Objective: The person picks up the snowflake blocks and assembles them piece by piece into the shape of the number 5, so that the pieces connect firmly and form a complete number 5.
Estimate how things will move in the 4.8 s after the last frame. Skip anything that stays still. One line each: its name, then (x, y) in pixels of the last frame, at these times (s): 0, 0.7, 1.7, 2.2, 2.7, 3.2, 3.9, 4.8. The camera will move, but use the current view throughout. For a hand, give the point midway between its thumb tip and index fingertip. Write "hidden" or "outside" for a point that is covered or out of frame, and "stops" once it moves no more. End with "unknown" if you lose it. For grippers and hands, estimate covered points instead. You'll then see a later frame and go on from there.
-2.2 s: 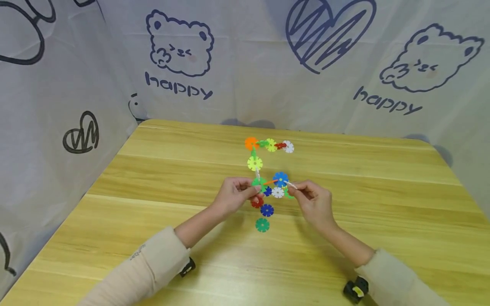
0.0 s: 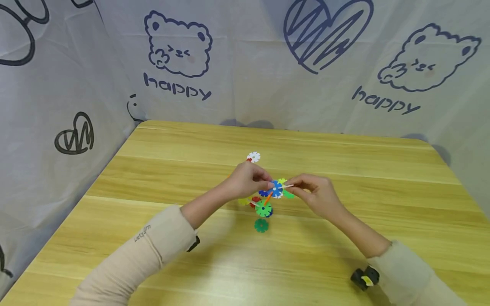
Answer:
multicolored snowflake block chain: (263, 207) (247, 207) (243, 208) (243, 207) (243, 207) (244, 208) (250, 208) (251, 208)
left hand: (270, 184) (256, 186) (251, 188) (253, 187) (253, 187) (253, 187) (260, 188) (261, 188)
right hand: (284, 186) (290, 185) (287, 190) (288, 190) (293, 190) (295, 190) (291, 186) (288, 186)

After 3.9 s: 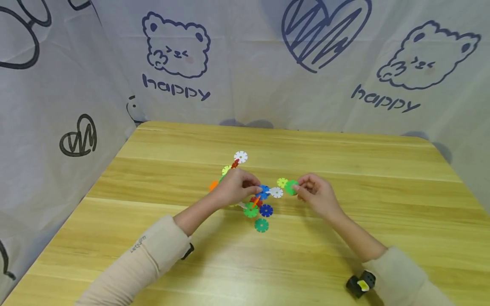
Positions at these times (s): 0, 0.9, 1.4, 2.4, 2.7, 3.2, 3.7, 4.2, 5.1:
multicolored snowflake block chain: (250, 208) (251, 208) (252, 208) (255, 206) (256, 204) (260, 203) (261, 204) (252, 202) (254, 202)
green snowflake block: (291, 188) (288, 189) (288, 189) (287, 185) (288, 183) (288, 180) (283, 176) (273, 170) (274, 165)
left hand: (260, 189) (261, 189) (262, 189) (263, 185) (263, 185) (266, 186) (263, 185) (254, 180) (257, 179)
right hand: (291, 186) (288, 186) (286, 187) (286, 185) (288, 183) (288, 179) (286, 173) (284, 174) (281, 182)

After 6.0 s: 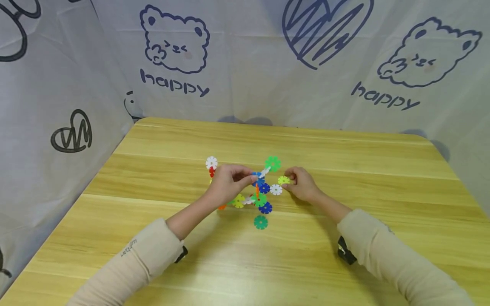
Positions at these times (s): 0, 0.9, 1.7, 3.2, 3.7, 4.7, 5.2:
multicolored snowflake block chain: (250, 200) (249, 200) (250, 202) (251, 204) (250, 207) (256, 211) (257, 208)
green snowflake block: (273, 163) (272, 165) (274, 165) (280, 168) (280, 171) (283, 177) (285, 170)
yellow snowflake block: (283, 180) (291, 184) (298, 174) (294, 170) (294, 174) (296, 177) (298, 170)
left hand: (255, 177) (253, 178) (255, 178) (260, 179) (261, 182) (265, 185) (265, 183)
right hand: (281, 179) (290, 181) (297, 174) (293, 173) (292, 176) (293, 179) (294, 173)

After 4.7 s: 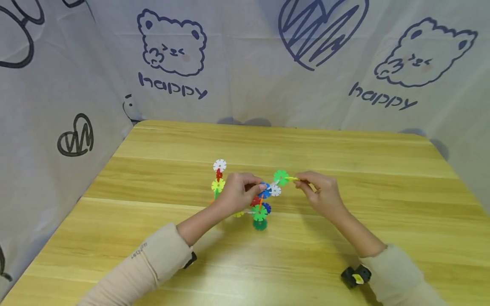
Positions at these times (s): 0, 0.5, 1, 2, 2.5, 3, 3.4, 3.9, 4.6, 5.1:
multicolored snowflake block chain: (254, 212) (255, 210) (256, 209) (241, 210) (235, 208) stops
green snowflake block: (281, 178) (282, 171) (279, 170) (260, 172) (255, 170) (253, 172) (254, 172) (254, 174) (255, 175) (258, 176)
yellow snowflake block: (292, 178) (295, 171) (289, 171) (270, 169) (264, 168) (263, 170) (264, 170) (264, 172) (265, 174) (268, 175)
white snowflake block: (275, 190) (275, 190) (275, 190) (275, 190) (275, 190) (273, 191) (275, 190) (280, 188) (285, 183) (287, 178)
left hand: (263, 186) (262, 184) (261, 170) (258, 165) (252, 164) (251, 166) (252, 166) (253, 168) (253, 169) (256, 170)
right hand: (290, 180) (292, 174) (289, 171) (272, 170) (273, 178) (272, 187) (273, 188) (276, 186) (283, 182) (285, 176)

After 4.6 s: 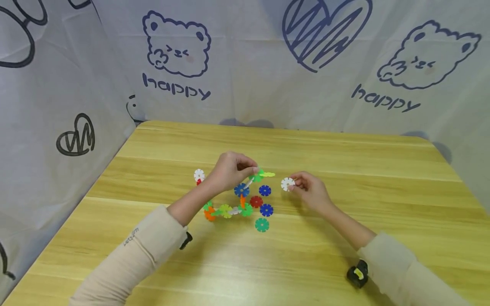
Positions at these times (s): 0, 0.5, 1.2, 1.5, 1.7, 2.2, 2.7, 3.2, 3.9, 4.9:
yellow snowflake block: (268, 174) (271, 176) (275, 177) (275, 177) (277, 179) (276, 179) (272, 175) (264, 168) stops
white snowflake block: (288, 184) (290, 179) (288, 178) (289, 178) (289, 178) (287, 179) (283, 175) (275, 168) stops
right hand: (285, 183) (288, 177) (287, 176) (287, 175) (286, 175) (284, 176) (285, 172) (276, 187) (263, 205) (266, 206)

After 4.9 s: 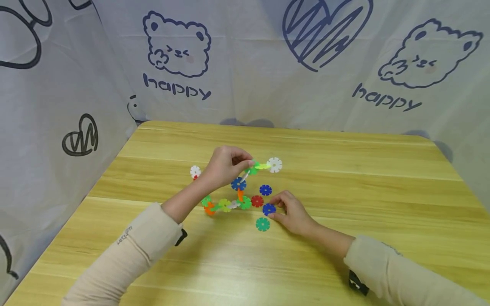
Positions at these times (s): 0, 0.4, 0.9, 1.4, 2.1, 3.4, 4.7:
multicolored snowflake block chain: (235, 205) (235, 205) (236, 207) (237, 207) (244, 212) (248, 215) (251, 219)
green snowflake block: (253, 169) (254, 169) (254, 171) (253, 170) (256, 168) (262, 170) (263, 174)
dark blue snowflake block: (269, 210) (270, 210) (279, 197) (287, 182) (294, 171) stops
left hand: (251, 163) (252, 163) (251, 164) (250, 163) (253, 163) (257, 165) (260, 169)
right hand: (267, 206) (268, 207) (278, 196) (285, 182) (291, 174) stops

